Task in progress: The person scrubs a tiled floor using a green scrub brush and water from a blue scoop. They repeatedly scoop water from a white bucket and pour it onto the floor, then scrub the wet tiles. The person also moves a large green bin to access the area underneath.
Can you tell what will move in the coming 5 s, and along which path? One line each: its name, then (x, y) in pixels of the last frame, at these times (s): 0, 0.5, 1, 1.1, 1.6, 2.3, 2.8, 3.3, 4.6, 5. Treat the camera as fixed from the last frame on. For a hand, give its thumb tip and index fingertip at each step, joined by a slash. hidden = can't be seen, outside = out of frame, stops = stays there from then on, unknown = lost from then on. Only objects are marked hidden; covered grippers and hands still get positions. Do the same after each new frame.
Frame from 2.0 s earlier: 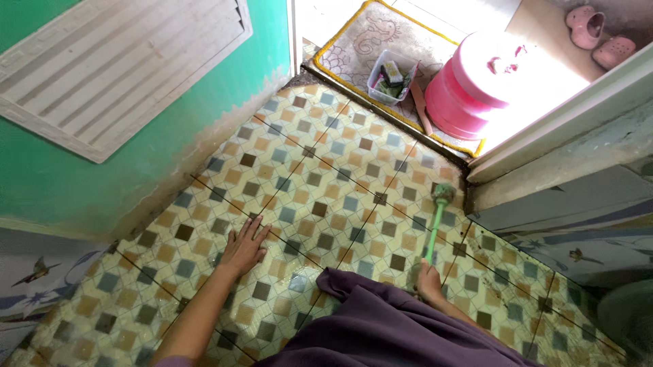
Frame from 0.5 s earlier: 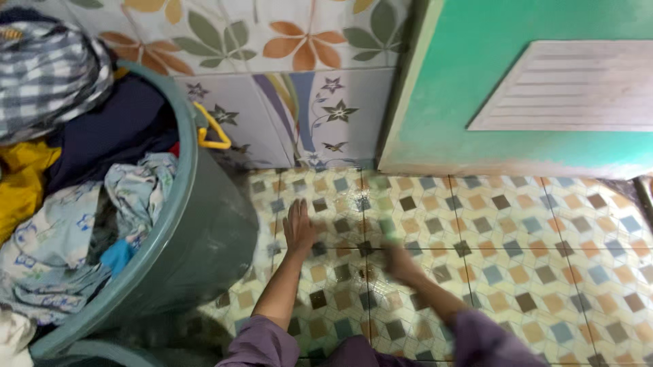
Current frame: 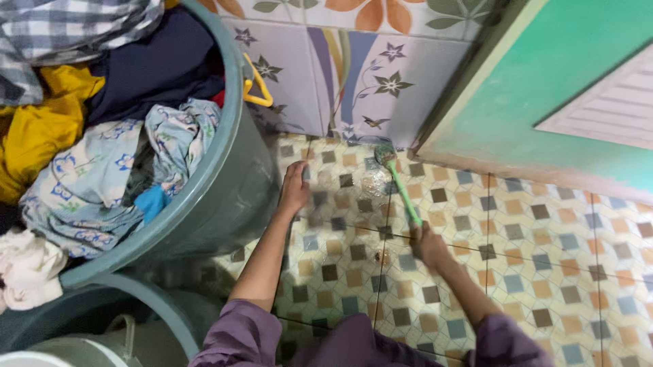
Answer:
green scrub brush: (403, 193) (320, 278) (374, 264) (326, 281) (353, 222) (482, 268) stops
white bucket: (66, 355) (66, 355) (66, 355) (66, 355) (66, 355) (66, 355) outside outside outside outside
left hand: (303, 181)/(306, 161) (298, 184)/(301, 170) (303, 198)/(305, 184) (303, 202)/(307, 188) (255, 269)/(269, 257) outside outside outside outside outside
right hand: (411, 237)/(415, 221) (366, 286)/(357, 273) (385, 288)/(373, 272) (368, 299)/(367, 283) (361, 240)/(366, 227) outside outside outside outside outside

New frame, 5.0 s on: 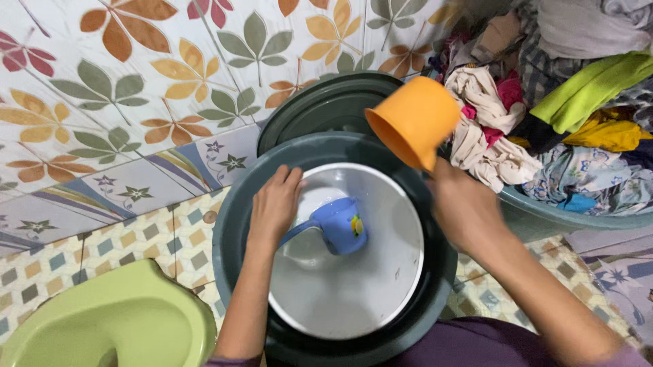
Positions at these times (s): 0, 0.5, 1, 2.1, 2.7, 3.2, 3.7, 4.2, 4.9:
blue plastic scoop: (338, 225) (338, 225) (341, 225) (303, 243) outside outside outside outside outside
orange plastic scoop: (414, 120) (493, 271) stops
white bucket: (342, 251) (350, 257) (355, 260) (333, 244) (354, 219) stops
left hand: (305, 183)/(298, 179) (319, 183)/(313, 179) (313, 187)/(313, 180) (284, 180)/(286, 175) (597, 322)/(607, 307) outside outside outside outside
right hand: (438, 190)/(433, 174) (363, 213)/(366, 214) (297, 244)/(293, 233) (339, 263)/(342, 269) outside unknown

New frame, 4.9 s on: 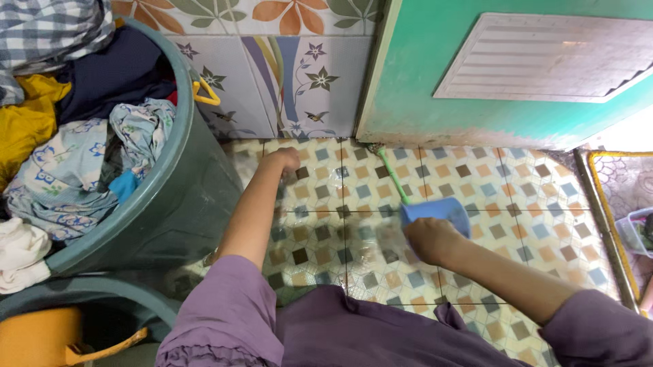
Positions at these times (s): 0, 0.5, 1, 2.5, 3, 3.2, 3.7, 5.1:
blue plastic scoop: (436, 219) (449, 195) (513, 160) outside outside outside outside (172, 147)
white bucket: outside outside outside outside outside outside outside (22, 344)
left hand: (291, 164)/(294, 163) (278, 164)/(279, 159) (290, 152)/(292, 138) outside outside outside outside outside
right hand: (424, 241)/(424, 237) (458, 212)/(475, 211) (546, 191)/(566, 190) outside outside outside outside (370, 212)/(353, 189)

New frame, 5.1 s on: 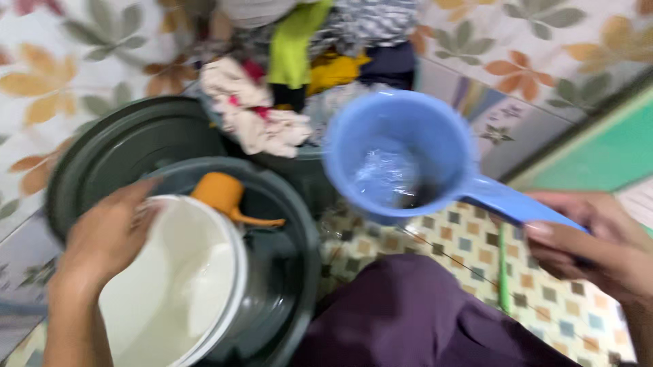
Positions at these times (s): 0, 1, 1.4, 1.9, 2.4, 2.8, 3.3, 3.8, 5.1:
green scrub brush: (503, 263) (503, 263) (503, 263) (503, 263) (503, 263) (503, 263) (503, 263) (498, 270) (436, 200)
blue plastic scoop: (403, 158) (484, 170) (477, 237) (526, 289) (511, 259) (532, 281) (437, 215) (416, 175) (407, 127)
left hand: (156, 217)/(154, 194) (389, 229)/(386, 231) (378, 220)/(378, 218) (379, 219)/(376, 216) (379, 220)/(382, 219) (405, 248)/(401, 247) (439, 239)/(443, 250) (409, 195)/(408, 199) (401, 148)/(401, 153)
right hand: (529, 232)/(507, 222) (522, 199)/(522, 206) (529, 253)/(526, 265) (528, 291)/(527, 305) (523, 276)/(520, 280) (534, 320)/(529, 314) (448, 272)/(445, 263) (487, 297)/(496, 295) (435, 235)/(440, 225)

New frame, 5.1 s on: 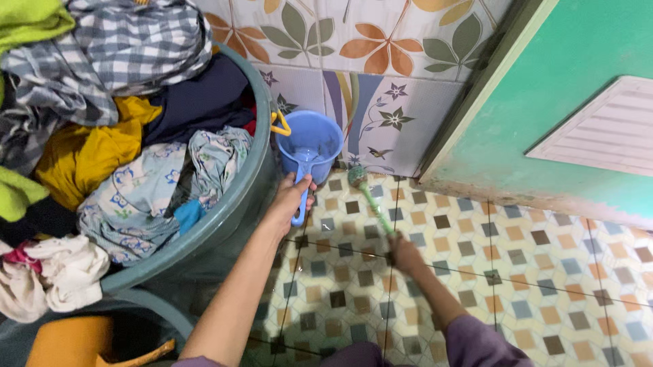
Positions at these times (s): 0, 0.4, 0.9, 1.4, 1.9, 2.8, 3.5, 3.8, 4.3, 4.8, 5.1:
green scrub brush: (377, 211) (391, 214) (356, 208) (335, 211) (436, 208) (333, 228) (307, 202) (324, 275) (373, 231) (284, 299) (253, 296)
blue plastic scoop: (309, 146) (316, 141) (314, 137) (318, 141) (311, 137) (283, 122) (291, 132) (319, 126) (321, 137) (309, 145) (297, 154)
left hand: (310, 176)/(312, 180) (315, 172)/(317, 178) (315, 169)/(316, 174) (317, 170)/(317, 176) (308, 170)/(311, 176) (278, 159)/(282, 165) (286, 167)/(290, 172) (315, 164)/(317, 167) (316, 170)/(318, 175) (303, 176)/(304, 182) (292, 185)/(294, 190)
right hand: (388, 252)/(391, 237) (402, 259)/(401, 244) (373, 240)/(372, 232) (346, 240)/(347, 231) (460, 235)/(469, 228) (370, 248)/(371, 238) (318, 216)/(324, 212) (359, 303)/(358, 285) (398, 255)/(406, 249) (328, 298)/(328, 290) (280, 297)/(274, 296)

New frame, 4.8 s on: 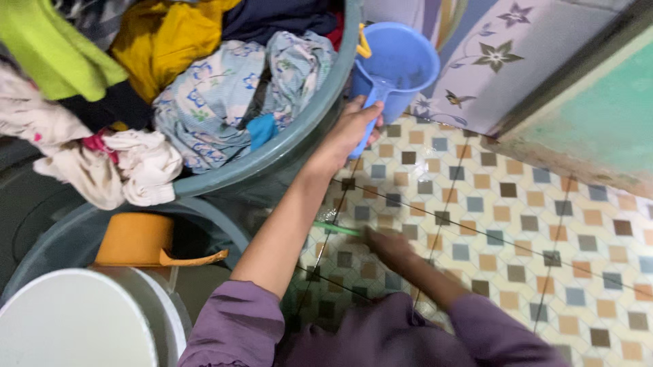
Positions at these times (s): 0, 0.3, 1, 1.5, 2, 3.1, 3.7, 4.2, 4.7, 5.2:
green scrub brush: (337, 228) (310, 221) (338, 234) (409, 219) (639, 272) outside outside (568, 281) (589, 320) outside
blue plastic scoop: (394, 67) (380, 75) (402, 87) (415, 85) (442, 127) (528, 241) (503, 247) (511, 236) (522, 231) (529, 231)
left hand: (380, 103)/(379, 111) (367, 111)/(367, 118) (389, 122)/(388, 128) (401, 119)/(401, 126) (428, 156)/(427, 162) (499, 252)/(490, 255) (475, 254)/(470, 260) (483, 248)/(477, 252) (492, 245)/(484, 252) (502, 245)/(495, 252)
right hand: (371, 239)/(371, 232) (323, 230)/(318, 228) (367, 243)/(367, 226) (435, 240)/(435, 236) (585, 309)/(602, 293) outside (635, 309)/(638, 308) (583, 339)/(578, 318) (594, 365)/(575, 364) outside

